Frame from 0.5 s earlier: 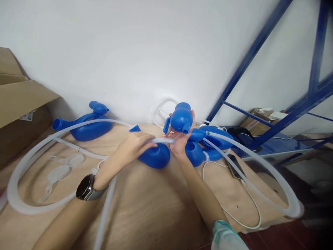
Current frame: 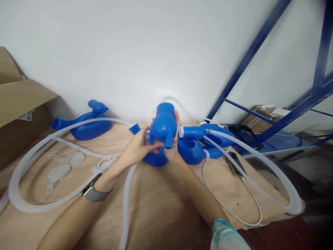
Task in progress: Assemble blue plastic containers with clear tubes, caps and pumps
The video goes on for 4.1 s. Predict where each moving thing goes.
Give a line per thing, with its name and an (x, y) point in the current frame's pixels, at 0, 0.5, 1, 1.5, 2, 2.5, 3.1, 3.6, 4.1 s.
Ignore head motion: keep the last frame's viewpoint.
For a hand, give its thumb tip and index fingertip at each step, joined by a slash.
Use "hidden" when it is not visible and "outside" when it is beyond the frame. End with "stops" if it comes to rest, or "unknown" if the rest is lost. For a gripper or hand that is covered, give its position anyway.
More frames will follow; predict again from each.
blue funnel cup with hook: (177, 117) (175, 117) (171, 118) (174, 127) (170, 139) (175, 136) (177, 138) (184, 123) (190, 134)
long clear tube: (126, 194) (134, 191) (113, 192) (111, 192) (110, 193) (124, 188) (120, 196) (130, 200) (118, 148)
left hand: (165, 146)/(158, 134) (163, 138)/(156, 138) (152, 136)/(146, 132) (146, 135)/(146, 133) (149, 141)/(145, 142) (150, 142)/(144, 140) (156, 149)/(152, 159) (158, 150)/(166, 144) (134, 116)/(144, 119)

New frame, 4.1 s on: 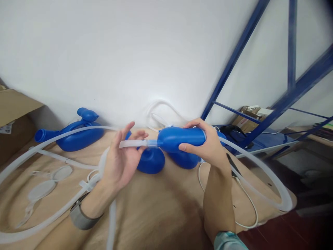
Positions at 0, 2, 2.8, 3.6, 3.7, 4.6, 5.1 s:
blue funnel cup with hook: (180, 139) (144, 163) (144, 147) (174, 129) (174, 129) (176, 132) (177, 130)
long clear tube: (104, 160) (5, 186) (26, 171) (96, 150) (96, 149) (108, 155) (115, 149)
left hand: (122, 124)/(133, 126) (69, 126)/(51, 167) (68, 130)/(76, 150) (140, 133)/(144, 139) (141, 134)/(144, 138) (155, 142)/(153, 150) (156, 152)/(153, 147)
right hand: (175, 145)/(184, 130) (125, 186)/(142, 156) (136, 151)/(156, 135) (166, 137)/(182, 122) (166, 137)/(181, 122) (168, 146)/(180, 128) (170, 141)/(181, 123)

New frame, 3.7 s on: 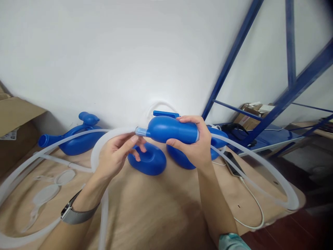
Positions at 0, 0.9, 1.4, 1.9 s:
blue funnel cup with hook: (172, 130) (174, 133) (175, 130) (177, 138)
long clear tube: (96, 153) (108, 158) (115, 151) (112, 205)
left hand: (140, 136)/(144, 140) (154, 143)/(153, 151) (155, 153)/(153, 148) (148, 151)/(150, 154)
right hand: (164, 138)/(179, 122) (167, 146)/(179, 129) (169, 142)/(179, 124) (173, 151)/(178, 128)

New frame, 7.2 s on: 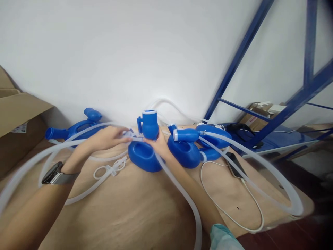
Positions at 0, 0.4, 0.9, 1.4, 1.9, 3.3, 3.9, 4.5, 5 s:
blue plastic jug: (145, 155) (145, 155) (142, 156) (143, 156) (143, 159) (146, 159) (149, 160) stops
long clear tube: (31, 163) (22, 154) (26, 161) (34, 188) (188, 194) (185, 190) (186, 193) stops
left hand: (130, 135)/(128, 131) (111, 128)/(112, 123) (117, 132)/(121, 128) (123, 140)/(125, 132) (123, 150)/(126, 140) (117, 154)/(122, 149) (127, 143)/(127, 139) (130, 144)/(128, 138) (129, 142)/(130, 138)
right hand: (142, 137)/(149, 124) (140, 141)/(147, 128) (139, 142)/(144, 133) (141, 142)/(146, 133) (142, 145)/(146, 136) (142, 144)/(145, 134) (146, 142)/(149, 135) stops

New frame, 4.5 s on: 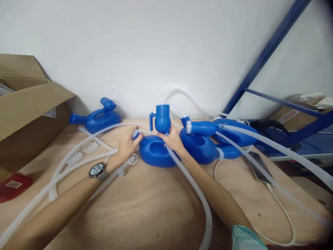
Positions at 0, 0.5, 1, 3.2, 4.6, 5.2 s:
blue funnel cup with hook: (162, 119) (162, 120) (162, 120) (152, 121) (161, 111) (165, 120)
blue plastic jug: (158, 151) (158, 151) (158, 151) (156, 149) (158, 142) (159, 145)
long clear tube: (197, 189) (196, 189) (196, 189) (188, 187) (193, 188) (195, 189)
left hand: (141, 133)/(139, 127) (140, 131)/(141, 128) (143, 137)/(141, 132) (144, 136)/(146, 133) (131, 127)/(133, 118) (143, 131)/(145, 124)
right hand: (157, 132)/(160, 124) (156, 133)/(160, 125) (157, 133)/(159, 127) (147, 136)/(154, 116) (159, 126)/(167, 106) (165, 130)/(172, 113)

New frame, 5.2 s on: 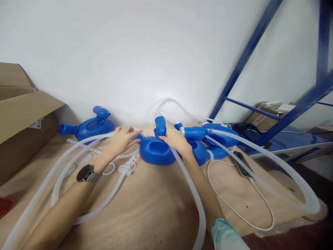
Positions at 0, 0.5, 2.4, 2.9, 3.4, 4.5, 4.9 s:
blue funnel cup with hook: (161, 127) (165, 128) (171, 124) stops
blue plastic jug: (157, 151) (157, 147) (161, 136) stops
long clear tube: (194, 189) (199, 195) outside stops
blue plastic jug: (94, 130) (94, 130) (91, 133) (87, 132) hidden (128, 143) (126, 146)
blue funnel cup with hook: (101, 112) (101, 112) (101, 112) (100, 112) hidden (137, 131) (135, 133)
left hand: (140, 138)/(141, 131) (140, 138)/(140, 130) (78, 134)/(56, 128) (70, 122)/(62, 117) unknown
right hand: (161, 137)/(167, 120) (162, 134)/(166, 124) (132, 189)/(127, 165) (134, 188)/(129, 164) (146, 164)/(146, 140) (139, 155)/(136, 135) (130, 166)/(127, 157)

